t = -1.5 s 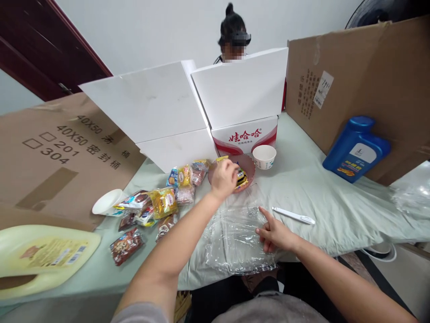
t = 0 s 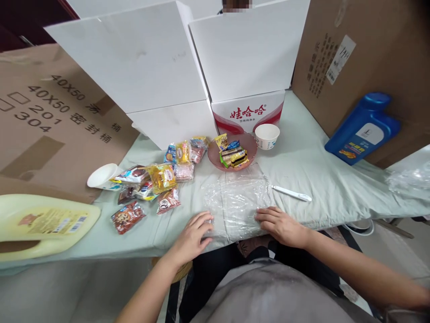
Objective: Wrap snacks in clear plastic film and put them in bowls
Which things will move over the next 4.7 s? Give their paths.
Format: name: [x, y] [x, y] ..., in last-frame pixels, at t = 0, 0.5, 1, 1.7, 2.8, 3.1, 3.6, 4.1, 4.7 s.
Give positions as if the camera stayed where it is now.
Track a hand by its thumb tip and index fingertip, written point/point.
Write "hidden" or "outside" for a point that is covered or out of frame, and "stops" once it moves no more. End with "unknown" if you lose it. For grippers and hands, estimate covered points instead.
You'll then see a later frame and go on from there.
clear plastic film: [236, 205] [240, 198] [238, 195] [241, 197] [235, 197] [233, 199] [242, 200] [256, 208] [251, 193]
left hand: [210, 238]/[213, 234] [213, 204]/[207, 198] [210, 201]/[208, 195] [241, 212]/[240, 196] [204, 213]/[207, 212] [205, 202]/[205, 200] [233, 204]/[233, 196] [255, 235]/[263, 212] [252, 226]/[256, 206]
right hand: [266, 234]/[257, 232] [264, 197]/[266, 185] [261, 180]/[259, 179] [268, 171]/[269, 169] [265, 207]/[261, 204] [262, 191]/[260, 193] [257, 193]/[261, 191] [260, 207]/[258, 214] [250, 183]/[250, 182]

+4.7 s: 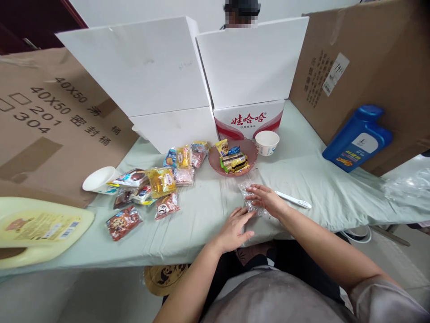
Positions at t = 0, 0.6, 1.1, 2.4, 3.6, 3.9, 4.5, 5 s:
clear plastic film: [252, 199] [253, 195] [254, 200] [255, 211] [261, 161] [264, 142] hidden hidden
pink snack packet: [184, 176] [184, 176] [184, 176] [184, 176] [184, 176] [184, 176] [206, 183] [226, 190]
clear plastic film: [184, 176] [184, 176] [184, 176] [184, 176] [184, 176] [184, 176] [206, 183] [226, 190]
left hand: [252, 233]/[257, 212] [251, 232]/[257, 221] [244, 225]/[255, 222] [252, 209]/[255, 204] [246, 205]/[249, 205] [247, 206]/[250, 207] [204, 179]/[194, 173] [219, 196]/[223, 189]
right hand: [251, 189]/[251, 187] [251, 218]/[247, 206] [262, 219]/[254, 215] [261, 230]/[253, 229] [266, 166]/[259, 165] [266, 140]/[262, 139] [288, 205]/[286, 197] [288, 204]/[284, 198]

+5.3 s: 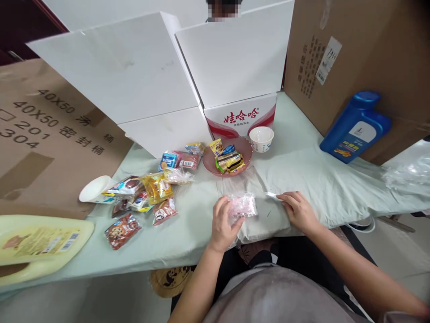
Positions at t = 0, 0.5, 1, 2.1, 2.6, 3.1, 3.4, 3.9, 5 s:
pink snack packet: [242, 206] [240, 207] [233, 208] [240, 200] [223, 197] [212, 159] [219, 163] stops
clear plastic film: [242, 206] [235, 207] [231, 209] [246, 230] [238, 220] [232, 216] [240, 218] [240, 215] [239, 202]
left hand: [243, 217]/[235, 201] [212, 209]/[212, 209] [218, 210]/[219, 208] [243, 223]/[252, 215] [224, 199]/[224, 189] [210, 154]/[202, 148] [234, 200]/[237, 195] [217, 265]/[217, 242] [210, 204]/[206, 195]
right hand: [285, 201]/[276, 197] [286, 198]/[277, 193] [247, 208]/[244, 206] [257, 215]/[257, 214] [252, 218]/[254, 196] [253, 217]/[254, 197] [253, 216]/[253, 197] [282, 248]/[271, 219] [263, 193]/[263, 181]

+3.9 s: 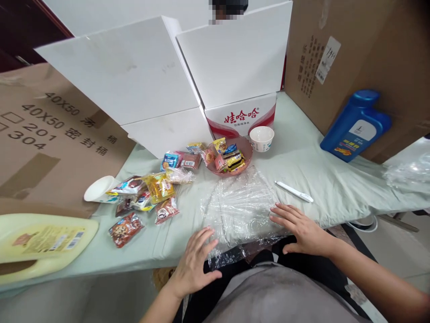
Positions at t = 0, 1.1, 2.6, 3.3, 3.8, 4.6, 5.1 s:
clear plastic film: [241, 214] [239, 200] [237, 207] [240, 208] [245, 204] [241, 203] [247, 206]
left hand: [218, 263]/[218, 240] [211, 203]/[207, 194] [202, 212]/[205, 210] [263, 230]/[254, 205] [266, 247]/[264, 214] [257, 234]/[256, 219] [243, 207]/[244, 209]
right hand: [282, 247]/[271, 218] [263, 192]/[263, 180] [271, 201]/[268, 204] [273, 203]/[274, 204] [246, 193]/[247, 199] [242, 192]/[239, 185] [254, 234]/[246, 227]

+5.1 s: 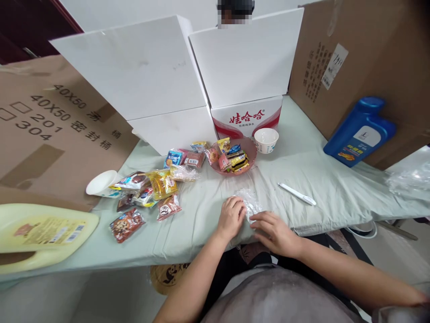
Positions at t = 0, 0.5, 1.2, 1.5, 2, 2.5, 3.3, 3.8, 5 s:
clear plastic film: [250, 206] [250, 214] [249, 207] [253, 207] [254, 184] [263, 139] hidden hidden hidden
yellow cake packet: [184, 173] [184, 173] [184, 173] [184, 173] [184, 173] [184, 173] [184, 173] [196, 175] [248, 207]
clear plastic film: [184, 173] [184, 173] [184, 173] [184, 173] [184, 173] [184, 173] [184, 173] [196, 175] [246, 206]
white pen-shaped cutter: [297, 194] [297, 194] [297, 194] [297, 194] [297, 194] [297, 194] [297, 194] [297, 194] [285, 199]
left hand: [245, 208]/[246, 209] [251, 219]/[257, 210] [247, 214]/[251, 210] [247, 212]/[247, 207] [241, 210]/[244, 206] [242, 210]/[245, 209] [216, 196]/[219, 191] [192, 173]/[197, 170] [233, 207]/[232, 207]
right hand: [256, 234]/[248, 227] [258, 229]/[253, 229] [248, 202]/[250, 201] [258, 193]/[260, 190] [258, 187]/[251, 190] [252, 143]/[262, 148] [281, 198]/[280, 193] [284, 200]/[281, 195] [276, 202]/[267, 199]

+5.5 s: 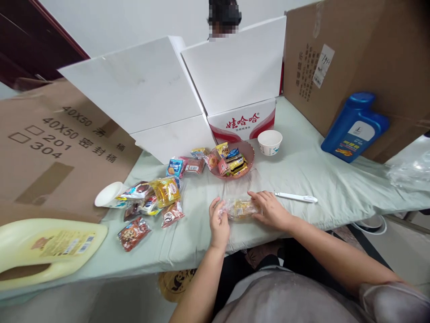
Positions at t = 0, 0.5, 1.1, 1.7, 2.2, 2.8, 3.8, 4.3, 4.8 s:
yellow cake packet: [242, 209] [248, 205] [257, 211] [256, 205] [261, 183] [235, 156] stops
clear plastic film: [239, 210] [245, 207] [257, 225] [259, 222] [260, 217] [262, 215] [239, 214] [249, 218] [246, 217]
left hand: [222, 211]/[223, 203] [238, 217]/[239, 207] [241, 243]/[242, 241] [246, 222]/[251, 217] [246, 223]/[233, 203] [243, 222]/[239, 210] [228, 246]/[229, 224] [214, 244]/[216, 248] [219, 221]/[218, 222]
right hand: [252, 216]/[247, 194] [262, 207]/[258, 209] [296, 219]/[288, 227] [268, 212]/[257, 205] [263, 188]/[258, 177] [242, 173]/[238, 170] [265, 230]/[261, 233] [275, 216]/[275, 224] [273, 202]/[271, 204]

